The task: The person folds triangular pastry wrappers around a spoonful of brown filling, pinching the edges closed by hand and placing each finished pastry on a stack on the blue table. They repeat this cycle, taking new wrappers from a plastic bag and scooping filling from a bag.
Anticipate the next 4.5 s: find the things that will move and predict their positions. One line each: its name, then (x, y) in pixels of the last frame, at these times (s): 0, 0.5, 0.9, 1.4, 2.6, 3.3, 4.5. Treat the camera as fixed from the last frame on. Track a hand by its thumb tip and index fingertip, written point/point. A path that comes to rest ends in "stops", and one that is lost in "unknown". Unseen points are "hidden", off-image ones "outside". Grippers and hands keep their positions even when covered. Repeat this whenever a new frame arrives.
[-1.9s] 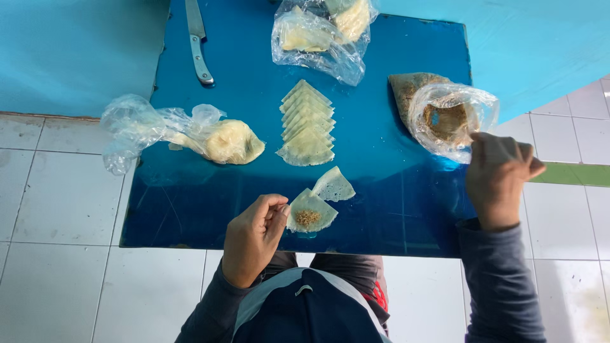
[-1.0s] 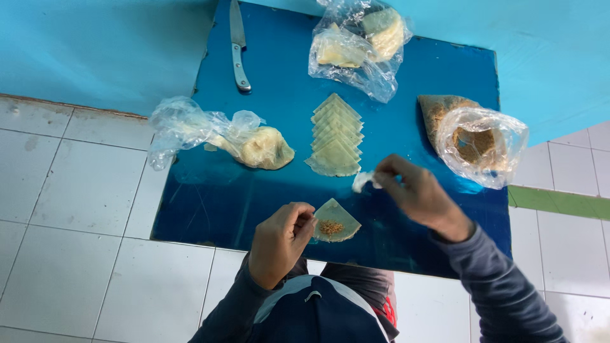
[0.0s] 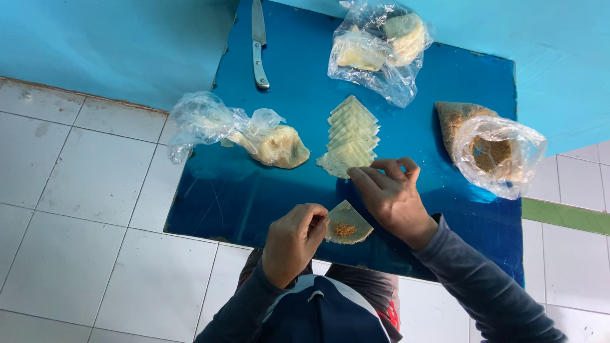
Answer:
pale triangular pastry wrapper with filling: (346, 224) (335, 209) (349, 226) (363, 226) (359, 218) (364, 216) (368, 218)
left hand: (328, 222)/(323, 214) (316, 211)/(314, 202) (335, 226)/(334, 217) (353, 222)/(355, 215) (354, 245)/(356, 228) (359, 246)/(357, 224) (359, 232)/(360, 220)
right hand: (357, 184)/(352, 170) (360, 229)/(365, 216) (368, 239)/(371, 233) (383, 239)/(384, 233) (369, 251)/(365, 232) (375, 243)/(370, 223) (365, 236)/(364, 226)

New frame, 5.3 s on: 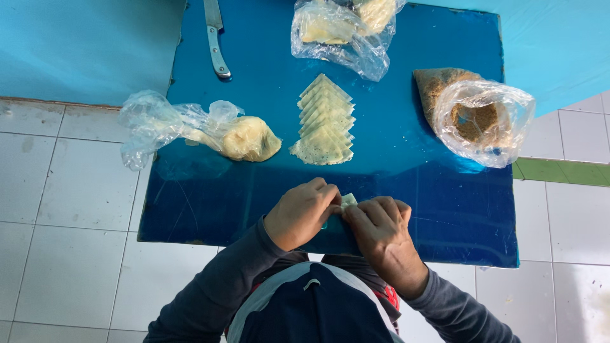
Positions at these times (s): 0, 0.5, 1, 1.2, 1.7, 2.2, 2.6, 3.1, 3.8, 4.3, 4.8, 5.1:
pale triangular pastry wrapper with filling: (347, 203) (345, 202) (343, 199) (342, 196) (345, 188) (388, 214) hidden hidden hidden hidden hidden hidden
left hand: (337, 209)/(333, 202) (337, 207)/(335, 200) (336, 201)/(334, 195) (334, 198)/(334, 186) (338, 194)/(335, 181) (348, 212)/(342, 183) (325, 175)/(314, 160) (315, 179)/(304, 164) (310, 169)/(302, 165) (307, 153)/(303, 148) (309, 163)/(305, 154) (315, 166)/(310, 154)
right hand: (348, 221)/(345, 209) (351, 216)/(347, 204) (355, 213)/(351, 196) (343, 215)/(350, 185) (348, 204)/(350, 178) (395, 227)/(401, 215) (520, 262)/(520, 259) (449, 222)/(447, 215) (430, 227)/(434, 207) (314, 162)/(318, 150) (329, 143)/(329, 138) (337, 135)/(333, 133)

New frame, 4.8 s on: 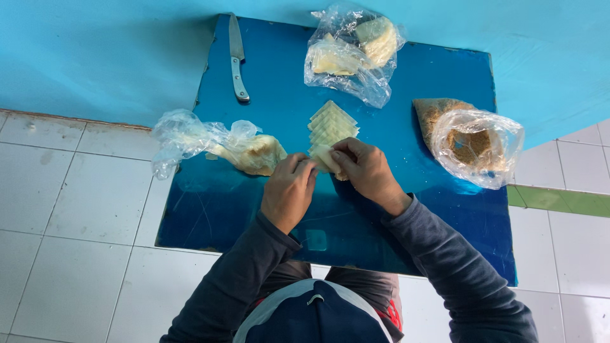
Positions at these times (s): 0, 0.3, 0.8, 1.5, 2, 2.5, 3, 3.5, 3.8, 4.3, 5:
triangular pastry wrapper with small holes: (326, 158) (335, 155) (319, 163) (313, 167) (329, 159) (381, 154) (361, 203) (360, 208) (361, 208) (336, 217) (334, 215)
small clear plastic spoon: hidden hidden hidden hidden hidden hidden hidden (486, 162) (473, 166) (484, 168) (490, 170)
left hand: (316, 172)/(313, 163) (321, 175)/(317, 164) (303, 157)/(310, 150) (308, 164)/(306, 149) (303, 165)/(304, 159) (307, 172)/(307, 162) (332, 201)/(335, 190) (351, 219)/(342, 213) (354, 217)/(348, 212) (325, 222)/(321, 214) (318, 217)/(314, 210)
right hand: (334, 154)/(334, 150) (342, 148)/(338, 146) (324, 163)/(320, 153) (312, 165)/(312, 155) (340, 154)/(337, 145) (388, 146)/(393, 138) (346, 234)/(346, 213) (494, 175)/(502, 166) (477, 177)/(487, 165) (502, 173)/(501, 168) (513, 180)/(507, 173)

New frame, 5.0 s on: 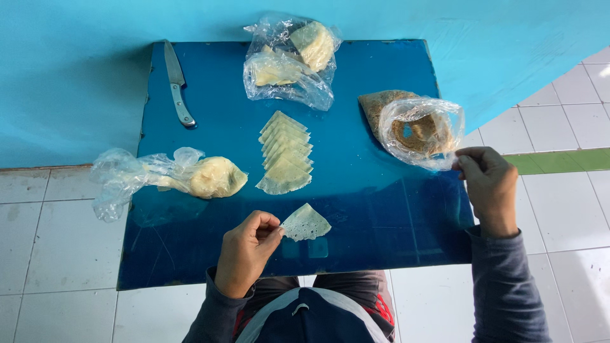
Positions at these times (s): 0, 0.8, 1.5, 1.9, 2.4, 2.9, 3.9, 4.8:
triangular pastry wrapper with small holes: (305, 224) (301, 222) (299, 222) (298, 222) (302, 224) (304, 222) (296, 220) (297, 214)
small clear plastic spoon: (443, 152) (330, 219) (326, 218) (327, 215) (445, 153) hidden hidden hidden
left hand: (284, 231)/(279, 225) (280, 228)/(274, 222) (278, 228)/(273, 224) (279, 230)/(273, 224) (290, 228)/(286, 223) (291, 229)/(291, 222) (295, 235)/(293, 227) (299, 233)/(294, 221)
right hand: (465, 158)/(459, 152) (355, 221)/(351, 215) (355, 221)/(343, 214) (354, 217)/(350, 211) (469, 155)/(465, 156) (329, 233)/(327, 217) (308, 229)/(305, 219) (307, 242)/(299, 224)

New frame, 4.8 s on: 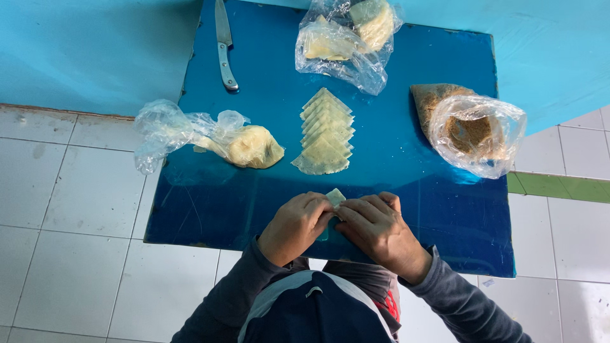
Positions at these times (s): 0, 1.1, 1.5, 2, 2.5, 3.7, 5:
triangular pastry wrapper with small holes: (335, 200) (338, 216) (338, 215) (338, 217) (337, 212) (332, 208) (352, 205)
left hand: (333, 219)/(330, 207) (330, 221)/(326, 214) (330, 222)/(331, 213) (329, 223)/(328, 215) (333, 216)/(327, 209) (330, 202)/(323, 198) (316, 201)/(319, 191)
right hand: (343, 230)/(339, 211) (343, 224)/(342, 215) (340, 230)/(338, 220) (340, 232)/(342, 217) (339, 227)/(338, 214) (339, 222)/(342, 197) (364, 213)/(362, 203)

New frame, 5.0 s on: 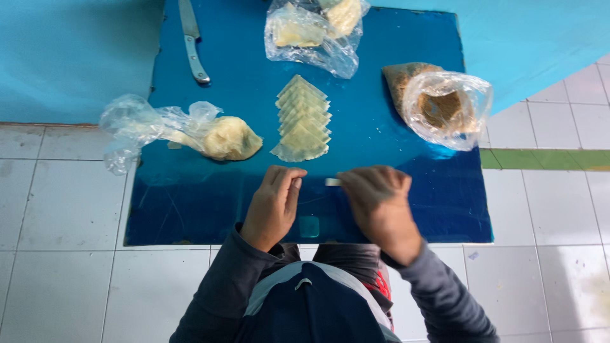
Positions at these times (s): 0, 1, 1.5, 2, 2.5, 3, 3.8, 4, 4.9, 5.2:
smooth triangular pastry wrapper: (299, 145) (299, 145) (304, 145) (295, 137) (315, 129) (329, 159) (330, 177) (324, 182) (326, 179) (325, 176)
small clear plastic spoon: hidden hidden hidden hidden hidden hidden (441, 120) (452, 117) (467, 119) (380, 160)
left hand: (300, 182)/(302, 172) (303, 183)/(304, 175) (285, 155)/(275, 153) (288, 141)/(282, 139) (292, 152)/(288, 142) (311, 162)/(316, 155) (315, 179)/(314, 174) (309, 177)/(309, 174) (309, 179)/(303, 173) (306, 178)/(303, 174)
right hand: (347, 188)/(344, 178) (458, 215)/(458, 210) (424, 191)/(425, 177) (298, 145)/(301, 135) (323, 121)/(322, 117) (333, 178)/(328, 162) (450, 132)/(457, 122) (463, 130)/(465, 121) (494, 132)/(491, 125) (412, 168)/(407, 159)

